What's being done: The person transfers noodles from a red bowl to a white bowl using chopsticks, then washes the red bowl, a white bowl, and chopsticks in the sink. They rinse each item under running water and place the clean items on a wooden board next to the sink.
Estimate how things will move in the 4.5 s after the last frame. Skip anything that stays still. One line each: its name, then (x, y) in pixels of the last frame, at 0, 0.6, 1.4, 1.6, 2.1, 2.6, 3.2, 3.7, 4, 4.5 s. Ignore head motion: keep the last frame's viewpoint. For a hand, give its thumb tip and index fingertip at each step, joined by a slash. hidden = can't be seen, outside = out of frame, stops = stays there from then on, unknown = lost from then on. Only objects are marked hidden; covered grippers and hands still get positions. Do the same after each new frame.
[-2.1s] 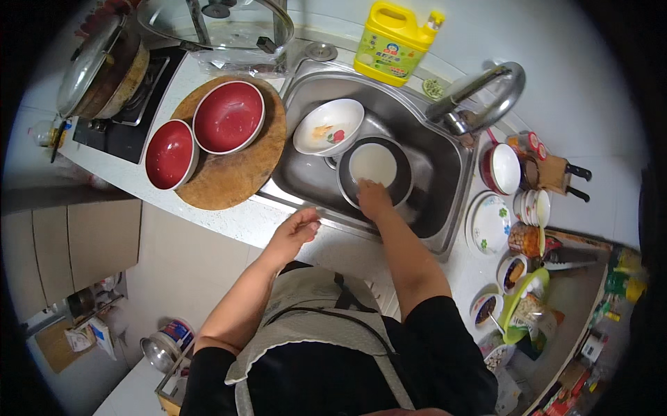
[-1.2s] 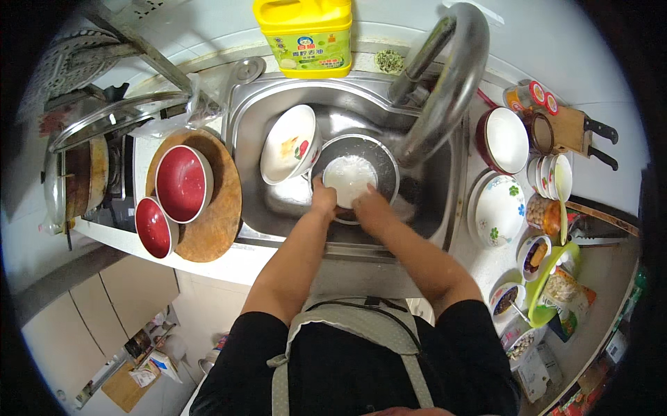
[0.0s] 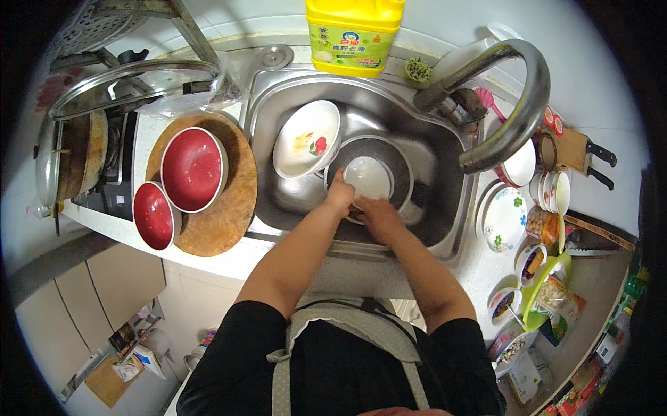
white bowl with blue flower: (367, 180) (375, 189) (344, 194) (285, 206) (218, 212) (213, 214) stops
red bowl with white rim: (194, 170) (194, 170) (194, 165) (183, 147) (177, 144) stops
left hand: (352, 188)/(343, 168) (345, 160)/(368, 164) (211, 187)/(226, 180) (192, 175)/(207, 168) (205, 201)/(200, 182) (360, 189)/(349, 181) (355, 173)/(346, 166) (357, 174)/(352, 170) (352, 163)/(359, 169) (365, 164)/(364, 174)
right hand: (361, 214)/(358, 205) (407, 191)/(395, 184) (357, 230)/(355, 223) (313, 242)/(308, 237) (253, 238)/(239, 226) (369, 198)/(371, 194) (356, 204)/(356, 201) (374, 207)/(369, 199) (380, 196)/(376, 196) (375, 202)/(370, 202)

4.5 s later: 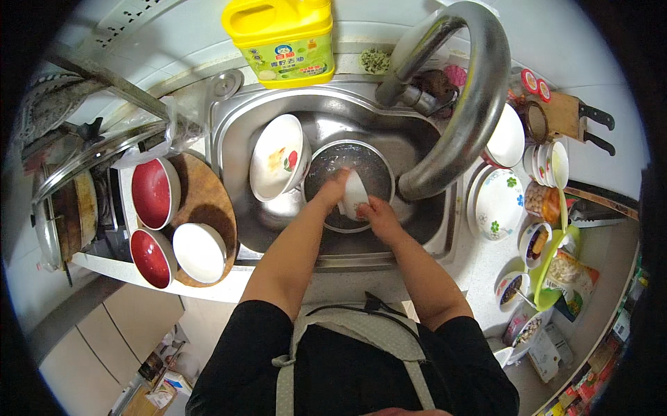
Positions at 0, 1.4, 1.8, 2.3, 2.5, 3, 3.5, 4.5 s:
small white bowl: (354, 194) (355, 199) (340, 194) (194, 252) (201, 245) (192, 251) stops
white dish with cherry print: (279, 157) (279, 157) (279, 157) (279, 157) (279, 157) (279, 157) (304, 165) (350, 176)
left hand: (346, 168)/(348, 177) (326, 170)/(356, 178) (326, 191)/(339, 190) (275, 216)/(282, 203) (276, 223)/(284, 210) (274, 234)/(284, 226) (290, 192)/(300, 184) (326, 198)/(313, 163)
right hand: (360, 206)/(356, 206) (384, 197)/(371, 194) (382, 197)/(369, 182) (239, 265)/(228, 263) (235, 259)/(225, 254) (317, 151)/(333, 134) (342, 179)/(340, 175) (375, 172)/(366, 168)

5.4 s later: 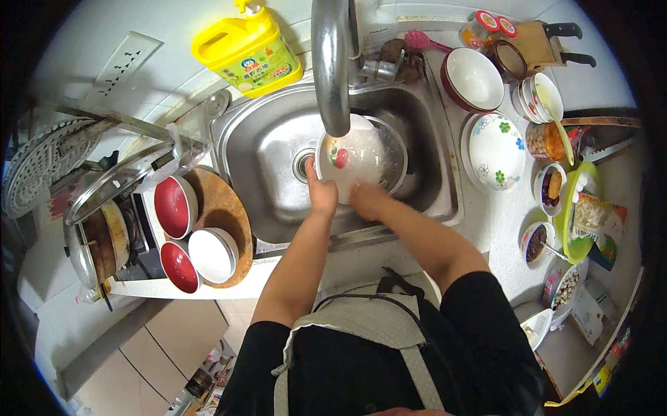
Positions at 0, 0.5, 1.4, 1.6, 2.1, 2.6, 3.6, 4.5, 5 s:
white dish with cherry print: (350, 158) (351, 159) (350, 160) (350, 159) (349, 160) (352, 161) (355, 171) stops
left hand: (329, 182)/(313, 157) (328, 183)/(313, 158) (326, 184)/(313, 159) (326, 179)/(314, 154) (320, 172)/(314, 153) (315, 161)/(310, 143) (318, 159)/(315, 137) (325, 175)/(320, 151) (326, 174)/(320, 151)
right hand: (351, 204)/(350, 198) (367, 183)/(367, 182) (355, 185)/(354, 180) (352, 184)/(351, 179) (342, 195)/(345, 193) (367, 173)/(369, 167) (351, 164)/(348, 158) (325, 175)/(324, 154) (328, 165)/(330, 143)

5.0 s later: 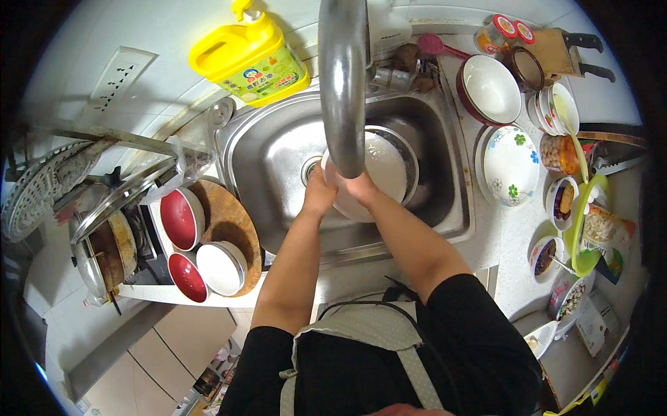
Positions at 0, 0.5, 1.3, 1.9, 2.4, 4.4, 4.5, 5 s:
right hand: (337, 173)/(339, 150) (334, 180)/(336, 156) (363, 167)/(361, 147) (370, 169)/(372, 155) (346, 172)/(350, 156) (368, 205)/(369, 201) (347, 209)/(343, 205) (337, 200)/(336, 187)

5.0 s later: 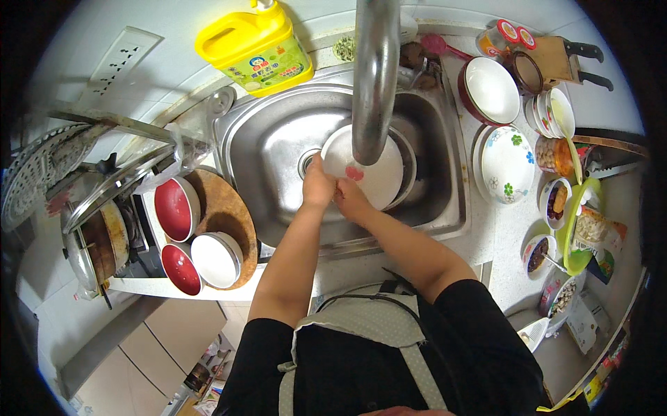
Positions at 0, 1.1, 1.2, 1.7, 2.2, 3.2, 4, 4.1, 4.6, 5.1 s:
white dish with cherry print: (362, 170) (359, 173) (359, 174) (363, 172) (364, 176) (356, 171) (365, 161) (371, 171) (372, 188) (332, 200)
red bowl with white rim: (181, 269) (181, 269) (181, 269) (181, 269) (181, 269) (181, 269) (181, 269) (181, 269) (181, 269) (200, 240)
left hand: (325, 176)/(320, 153) (327, 193)/(310, 173) (325, 191)/(311, 170) (324, 182)/(316, 161) (324, 185)/(315, 164) (338, 176)/(323, 149) (352, 185)/(373, 157) (356, 193)/(379, 170) (271, 238)/(238, 220) (207, 265)/(205, 259)
right hand: (335, 192)/(334, 179) (346, 222)/(345, 210) (353, 224)/(355, 215) (339, 204)/(336, 198) (343, 185)/(338, 176) (342, 194)/(330, 177) (401, 164)/(404, 144) (402, 158)/(405, 137) (423, 166)/(423, 139) (387, 209)/(390, 194)

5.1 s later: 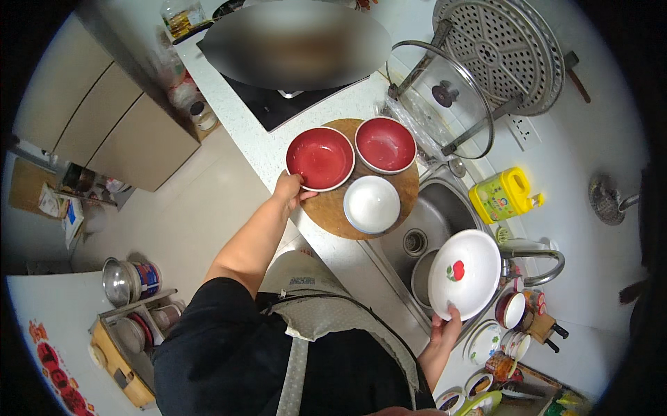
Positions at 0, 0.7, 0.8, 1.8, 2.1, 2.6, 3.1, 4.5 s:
white dish with cherry print: (464, 275) (302, 149) (302, 147) (311, 145) stops
red bowl with white rim: (320, 159) (199, 157) (195, 168) (407, 225) (424, 260) (418, 264) (417, 270) (420, 270)
left hand: (303, 175)/(300, 169) (185, 192)/(180, 168) (181, 202)/(176, 178) (390, 236)/(392, 208) (417, 260)/(420, 238) (411, 259)/(410, 243) (410, 262)/(417, 247) (426, 263)/(425, 249)
right hand: (452, 303)/(451, 299) (317, 182)/(316, 180) (316, 178)/(316, 177) (426, 282)/(416, 275) (440, 283)/(432, 277) (406, 275)/(402, 270) (434, 297)/(437, 295) (408, 283)/(412, 277)

